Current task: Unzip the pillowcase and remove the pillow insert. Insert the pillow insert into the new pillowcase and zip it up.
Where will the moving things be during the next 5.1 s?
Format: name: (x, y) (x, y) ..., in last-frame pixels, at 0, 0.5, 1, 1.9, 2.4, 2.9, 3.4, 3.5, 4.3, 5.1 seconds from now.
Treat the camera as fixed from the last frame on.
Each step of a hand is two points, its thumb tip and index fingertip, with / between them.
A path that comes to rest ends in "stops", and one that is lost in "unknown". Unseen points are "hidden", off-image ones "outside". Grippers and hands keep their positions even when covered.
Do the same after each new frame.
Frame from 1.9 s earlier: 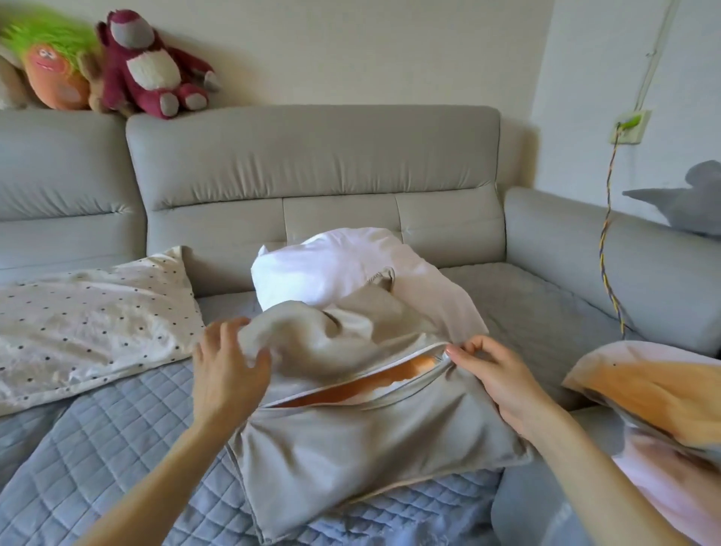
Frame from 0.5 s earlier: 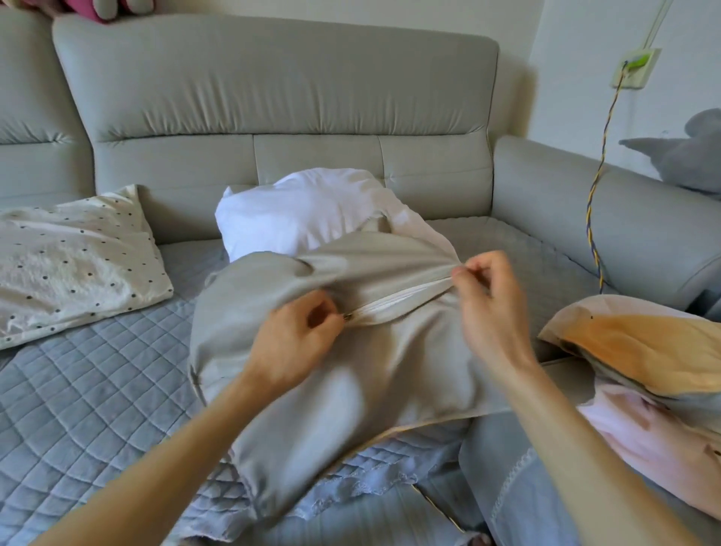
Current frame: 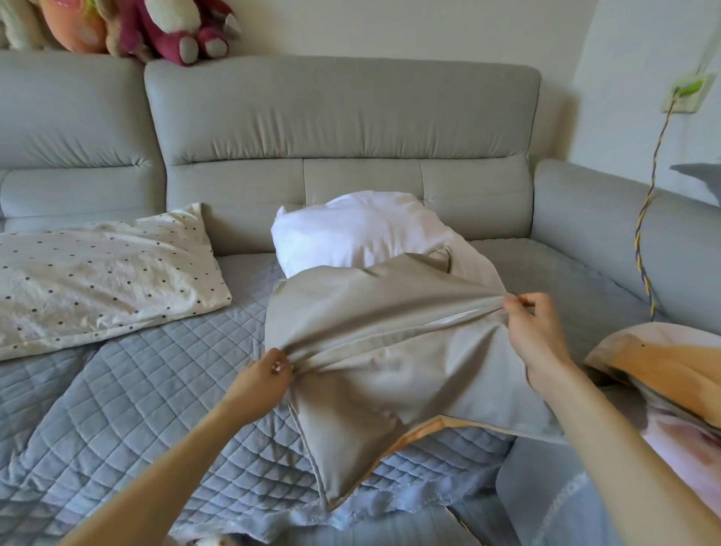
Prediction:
orange and grey pillowcase: (389, 355) (390, 358) (345, 162) (337, 216) (321, 164) (312, 163) (221, 130) (165, 140) outside outside
left hand: (289, 369)/(289, 369) (287, 355)/(276, 348) (191, 122)/(184, 76) (253, 275)/(238, 252) (212, 154)/(241, 159) (303, 270)/(297, 229) (179, 200)/(191, 181) (123, 214)/(133, 191) outside outside
right hand: (505, 294)/(508, 302) (473, 303)/(472, 302) (476, 155)/(494, 93) (484, 229)/(485, 218) (436, 114)/(420, 119) (391, 222)/(387, 197) (332, 119)/(316, 105) (291, 125)/(270, 111) (78, 385)/(38, 381) (113, 440)/(93, 407)

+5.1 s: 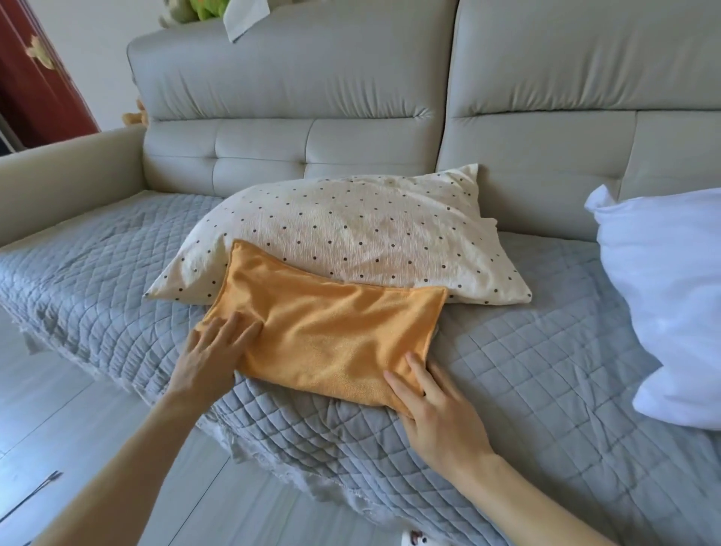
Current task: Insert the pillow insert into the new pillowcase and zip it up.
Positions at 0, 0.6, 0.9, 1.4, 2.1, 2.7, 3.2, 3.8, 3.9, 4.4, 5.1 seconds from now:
orange and grey pillowcase: (324, 330) (313, 324) (314, 321) (312, 320) hidden hidden hidden (308, 325) stops
orange and grey pillowcase: hidden hidden hidden hidden hidden hidden hidden outside outside (604, 274) (565, 337)
left hand: (217, 373)/(249, 327) (247, 354)/(257, 314) (338, 371)/(323, 334) (409, 361)/(400, 333) outside outside unknown
right hand: (405, 422)/(391, 379) (378, 404)/(375, 361) (390, 402)/(380, 375) (493, 421)/(470, 391) unknown

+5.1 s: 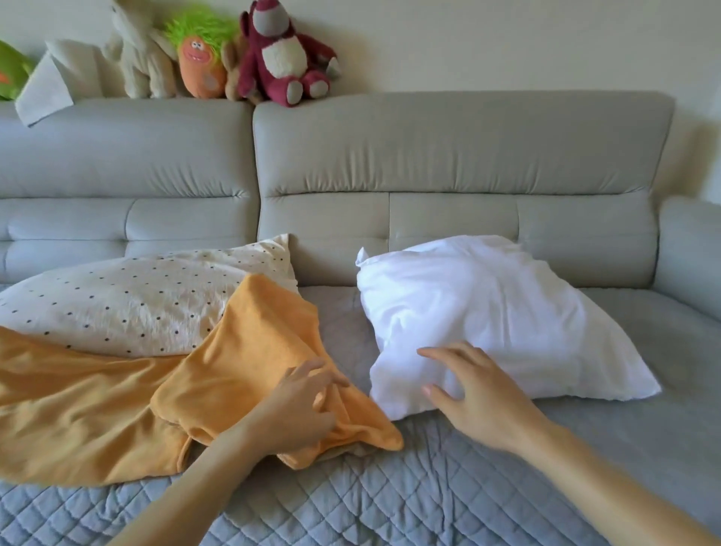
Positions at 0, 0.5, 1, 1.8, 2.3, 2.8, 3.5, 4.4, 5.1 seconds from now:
orange and grey pillowcase: (265, 371) (307, 346) stops
white pillow insert: (490, 321) (481, 318) (584, 292) (680, 341) (657, 340) (665, 352) (671, 340) (713, 303) outside
left hand: (328, 410)/(353, 380) (386, 394)/(391, 394) (520, 296)/(495, 288) (698, 311)/(670, 295) (669, 315)/(629, 289) (654, 344)/(634, 313) (652, 418)/(644, 343) (664, 311)/(682, 272) (629, 427)/(629, 386)
right hand: (425, 382)/(417, 344) (476, 355)/(504, 317) (629, 295)/(631, 295) (697, 308)/(689, 292) (660, 308)/(680, 296) (675, 338)/(680, 339) (679, 417)/(679, 344) outside (717, 380)/(720, 346)

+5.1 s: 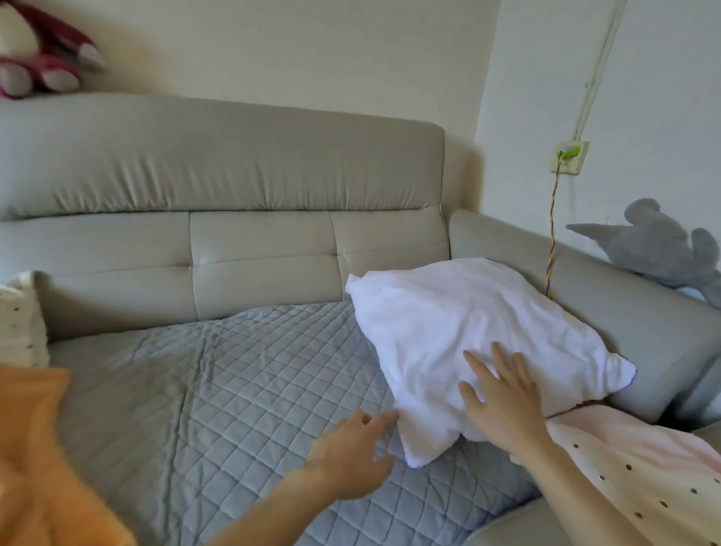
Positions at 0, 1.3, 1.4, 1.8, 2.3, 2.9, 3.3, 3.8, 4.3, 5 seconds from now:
orange and grey pillowcase: (39, 467) (209, 532) (207, 526) (221, 543) outside (192, 218) (169, 339) (208, 458) (210, 463) (246, 438)
left hand: (395, 450)/(399, 403) (230, 476)/(231, 430) (177, 466)/(169, 428) (128, 503)/(124, 471) (175, 461)/(166, 444) (33, 122)/(21, 114) (31, 368)/(22, 350) outside outside/(76, 535) (130, 389)/(150, 373)
right hand: (462, 381)/(466, 347) (379, 415)/(356, 441) (364, 429)/(353, 454) (385, 439)/(389, 449) (381, 435)/(395, 454) (343, 127)/(338, 131) (335, 343)/(324, 344) (357, 514)/(332, 486) (372, 484)/(355, 474) (325, 363)/(325, 351)

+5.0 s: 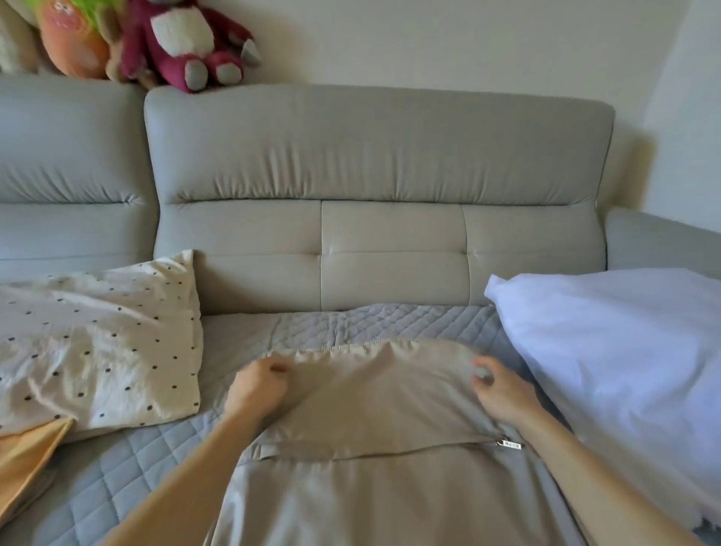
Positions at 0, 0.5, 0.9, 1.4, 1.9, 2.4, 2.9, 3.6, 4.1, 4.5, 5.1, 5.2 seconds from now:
orange and grey pillowcase: (383, 450) (377, 441) (385, 477) (385, 477) (397, 470) (399, 476) (398, 476) (387, 496) (385, 475) (382, 477) (388, 430) (387, 414)
left hand: (276, 376)/(290, 362) (287, 360)/(282, 341) (443, 476)/(426, 417) (493, 449)/(486, 430) (485, 430)/(490, 435) (538, 466)/(502, 443) (507, 444)/(498, 446) (266, 427)/(257, 419) (317, 481)/(317, 478) (325, 461)/(313, 388) (286, 356)/(300, 341) (285, 337)/(291, 319)
right hand: (475, 380)/(470, 365) (455, 370)/(455, 363) (517, 459)/(514, 425) (559, 515)/(545, 485) (541, 477)/(544, 477) (541, 483)/(540, 468) (542, 495)/(510, 450) (531, 488)/(505, 445) (501, 466)/(493, 458) (474, 462)/(464, 406) (488, 359)/(472, 340) (492, 342)/(474, 319)

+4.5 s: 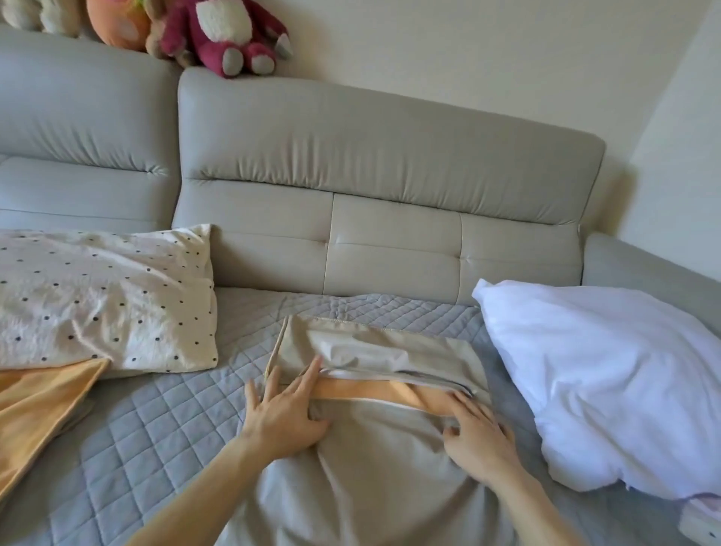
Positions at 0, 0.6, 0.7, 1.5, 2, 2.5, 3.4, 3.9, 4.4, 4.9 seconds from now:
orange and grey pillowcase: (372, 433) (376, 402) (377, 390) (382, 413) (387, 405) (258, 508) stops
white pillow insert: (614, 377) (614, 377) (614, 377) (614, 377) (614, 377) (606, 374) (395, 391) (407, 408) (412, 413) (421, 406)
left hand: (327, 414)/(320, 355) (294, 328)/(306, 317) (295, 312)/(300, 297) (328, 351)/(333, 354) (422, 381)/(431, 365) (521, 435)/(491, 401) (326, 365)/(297, 336) (295, 332)/(257, 333) (292, 333)/(280, 360) (323, 370)/(309, 383)
right hand: (449, 427)/(445, 384) (469, 349)/(457, 332) (474, 335)/(461, 315) (458, 368)/(445, 361) (558, 377)/(613, 323) (650, 419)/(642, 396) (427, 387)/(423, 370) (327, 344)/(350, 368) (356, 393)/(371, 369) (360, 504)/(397, 389)

